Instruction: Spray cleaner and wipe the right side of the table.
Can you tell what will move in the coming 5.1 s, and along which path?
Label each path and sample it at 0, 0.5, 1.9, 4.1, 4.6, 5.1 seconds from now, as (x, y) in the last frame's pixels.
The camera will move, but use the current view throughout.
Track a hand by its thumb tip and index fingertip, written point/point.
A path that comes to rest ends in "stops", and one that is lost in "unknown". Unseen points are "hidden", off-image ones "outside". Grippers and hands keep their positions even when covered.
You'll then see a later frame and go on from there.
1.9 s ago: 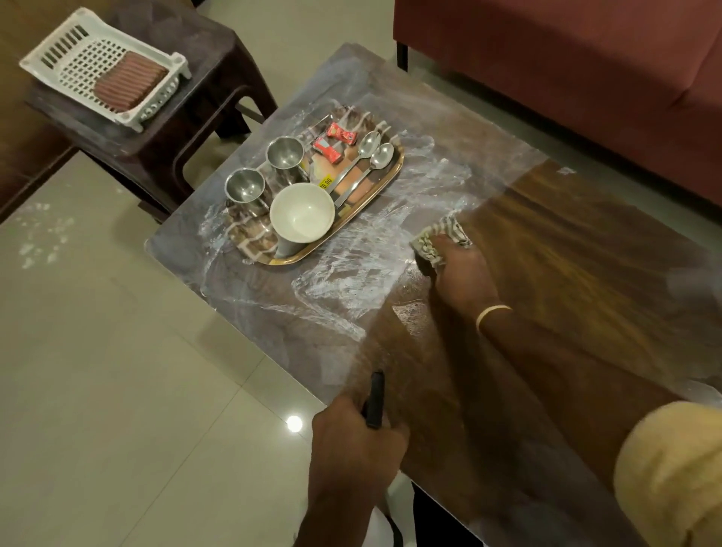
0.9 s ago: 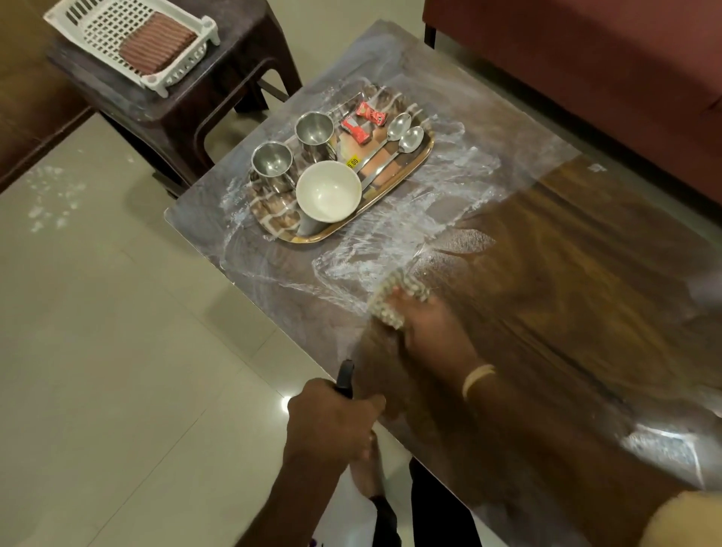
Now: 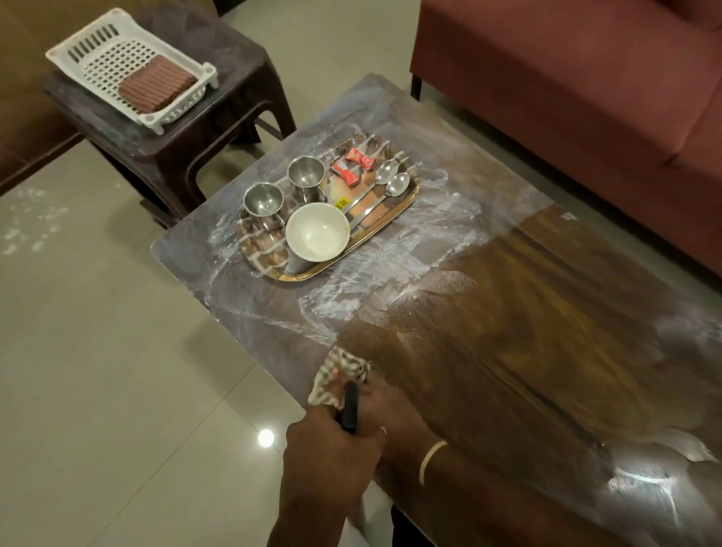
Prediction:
checkered cleaning cloth: (338, 377) (400, 328) (595, 249) hidden hidden (374, 378)
white spray bottle with black nozzle: (346, 474) (392, 408) (471, 324) hidden hidden (310, 358)
left hand: (390, 419)/(362, 431) (449, 371)/(416, 382) (541, 290)/(515, 276) unknown
right hand: (360, 389)/(343, 367) (415, 338)/(396, 319) (600, 258)/(607, 235) unknown

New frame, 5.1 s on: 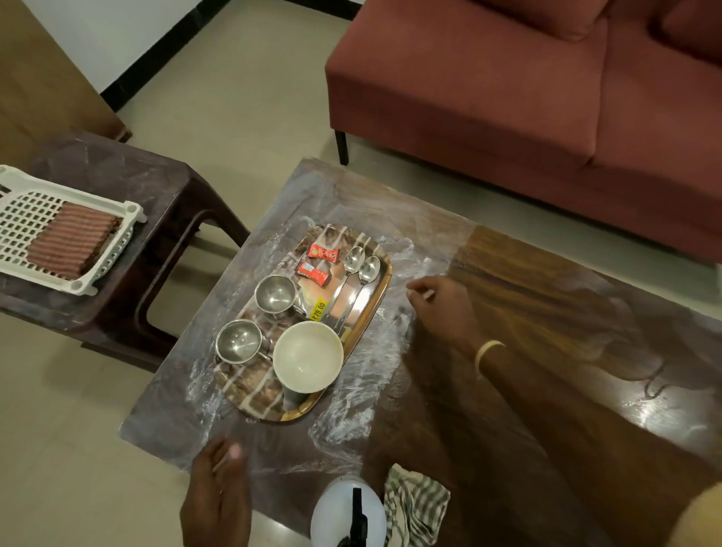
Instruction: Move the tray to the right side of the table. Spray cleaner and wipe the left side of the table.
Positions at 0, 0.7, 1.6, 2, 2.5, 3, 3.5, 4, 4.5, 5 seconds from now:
checkered cleaning cloth: (414, 506) (414, 506) (414, 506) (414, 506) (414, 506) (414, 506) (414, 506) (412, 505) (407, 501) (403, 484)
white spray bottle with black nozzle: (350, 519) (350, 519) (350, 519) (350, 519) (350, 519) (350, 519) (350, 519) (357, 533) (356, 526) outside
steel tray with cups, spoons and candies: (306, 323) (302, 321) (544, 391) (574, 410) (568, 410) (561, 409) (576, 405) stops
left hand: (237, 424)/(233, 427) (251, 392)/(250, 386) (458, 359)/(465, 354) (496, 365)/(501, 361) (495, 372)/(503, 366) (496, 373)/(493, 363) (320, 520)/(331, 408) outside/(371, 470) (379, 506)/(369, 483) (334, 546)/(324, 534)
right hand: (410, 292)/(408, 287) (370, 245)/(361, 238) (654, 414)/(649, 403) (685, 451)/(678, 440) (686, 454)/(684, 436) (680, 460)/(677, 445) (558, 545)/(554, 501) outside/(387, 483) outside/(397, 500) (384, 523)/(385, 475)

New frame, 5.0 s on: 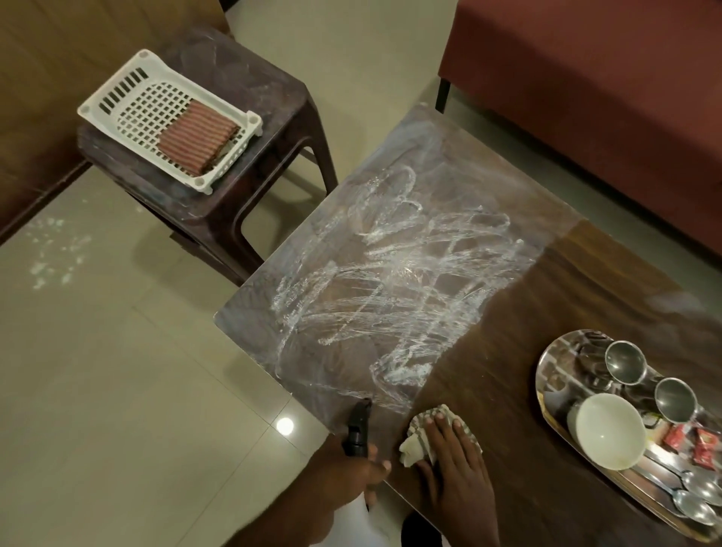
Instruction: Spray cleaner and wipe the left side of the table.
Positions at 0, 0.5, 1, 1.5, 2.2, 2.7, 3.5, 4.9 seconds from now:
checkered cleaning cloth: (438, 436) (436, 387) (436, 351) (433, 341) (473, 287) (442, 343) (459, 290) (541, 240)
white spray bottle with black nozzle: (353, 487) (341, 477) (354, 436) (355, 413) (361, 399) (375, 370) (383, 315) (383, 312)
left hand: (389, 465)/(378, 452) (372, 438)/(360, 439) (381, 408)/(383, 371) (374, 400)/(370, 395) (381, 389)/(377, 383) (424, 350)/(394, 323) (410, 296)/(404, 290) (411, 297)/(414, 272)
right hand: (421, 461)/(429, 424) (418, 409)/(429, 373) (425, 367)/(421, 337) (428, 350)/(423, 324) (465, 289)/(466, 267) (454, 359)/(430, 329) (439, 303)/(443, 268) (512, 251)/(514, 215)

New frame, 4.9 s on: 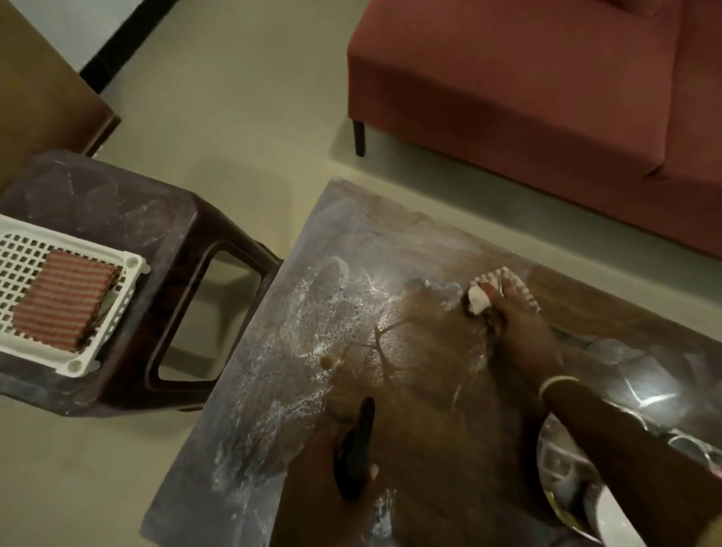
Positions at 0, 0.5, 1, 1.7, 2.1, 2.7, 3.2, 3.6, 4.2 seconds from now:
checkered cleaning cloth: (501, 294) (517, 305) (517, 290) (461, 351) (437, 331) (425, 335) (416, 302) (425, 222) (387, 248)
white spray bottle with black nozzle: (350, 485) (394, 521) (412, 528) (429, 465) (420, 459) (400, 417) (389, 395) (379, 395) (336, 371)
left hand: (378, 467)/(374, 425) (421, 485)/(405, 438) (438, 490)/(421, 480) (452, 435)/(436, 411) (443, 404)/(429, 410) (442, 373)/(426, 373) (425, 348)/(410, 345) (415, 343)/(396, 340) (371, 309)/(356, 304)
right hand: (476, 330)/(468, 293) (502, 317)/(491, 283) (504, 311)/(490, 280) (461, 374)/(436, 351) (431, 362)/(414, 338) (425, 368)/(401, 340) (417, 335)/(395, 312) (410, 250)/(398, 226) (376, 288)/(354, 261)

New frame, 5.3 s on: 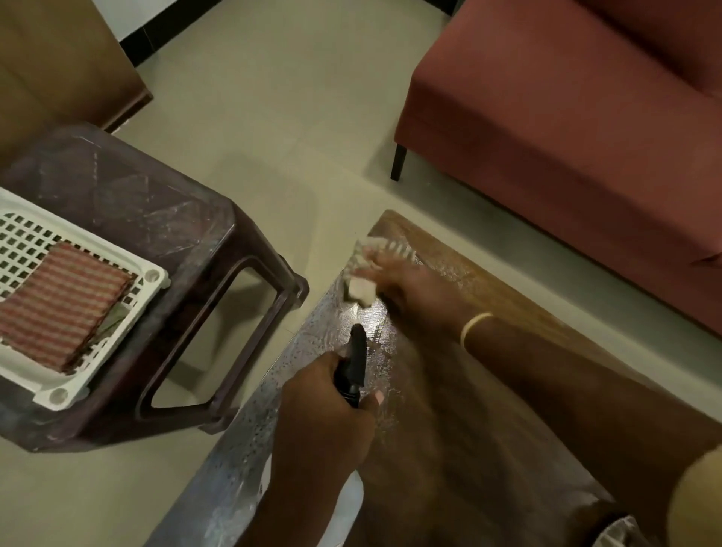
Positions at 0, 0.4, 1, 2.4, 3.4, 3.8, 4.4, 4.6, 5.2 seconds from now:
checkered cleaning cloth: (378, 268) (332, 357) (336, 339) (367, 413) (302, 539) outside (231, 471) (189, 509) outside
white spray bottle with black nozzle: (333, 445) (332, 462) (301, 524) outside outside outside outside outside outside
left hand: (386, 388)/(359, 393) (376, 417)/(352, 417) (354, 480)/(335, 460) outside outside outside outside outside outside
right hand: (376, 284)/(351, 265) (334, 403)/(307, 382) (355, 357)/(328, 335) (359, 436)/(338, 405) outside/(275, 539) outside (236, 500)/(202, 471) (185, 545)/(154, 518) outside

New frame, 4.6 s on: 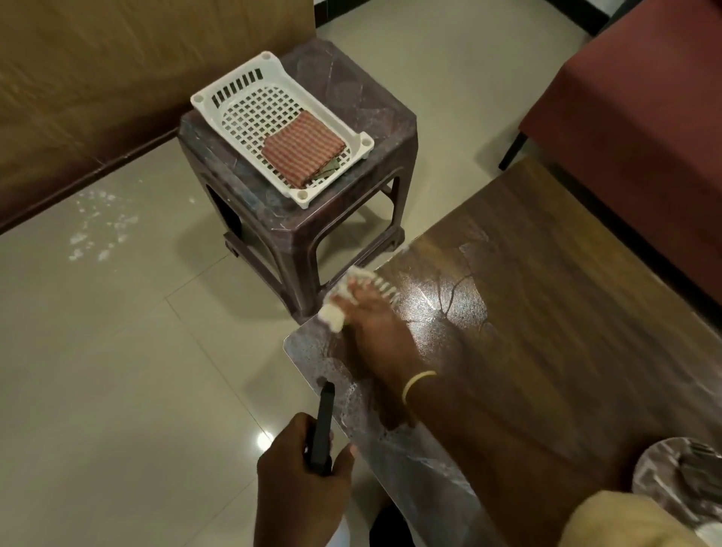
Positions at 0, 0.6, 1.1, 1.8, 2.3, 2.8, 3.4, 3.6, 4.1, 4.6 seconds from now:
checkered cleaning cloth: (357, 297) (316, 351) (290, 366) (429, 377) (427, 416) (501, 440) (479, 485) (387, 473) (386, 465) outside
white spray bottle with black nozzle: (317, 480) (298, 486) (298, 507) (319, 519) (329, 535) outside outside outside outside outside
left hand: (361, 450)/(335, 447) (348, 461)/(314, 459) (350, 476)/(320, 450) (369, 493)/(331, 489) (388, 517)/(359, 496) (415, 528)/(396, 507) outside outside/(397, 539) (385, 532)/(373, 527) outside
right hand: (349, 318)/(333, 294) (320, 373)/(290, 350) (293, 392)/(270, 370) (407, 402)/(407, 369) (426, 448)/(426, 406) (483, 466)/(486, 425) (466, 516)/(457, 478) (375, 517)/(359, 481) (367, 497)/(350, 459) outside

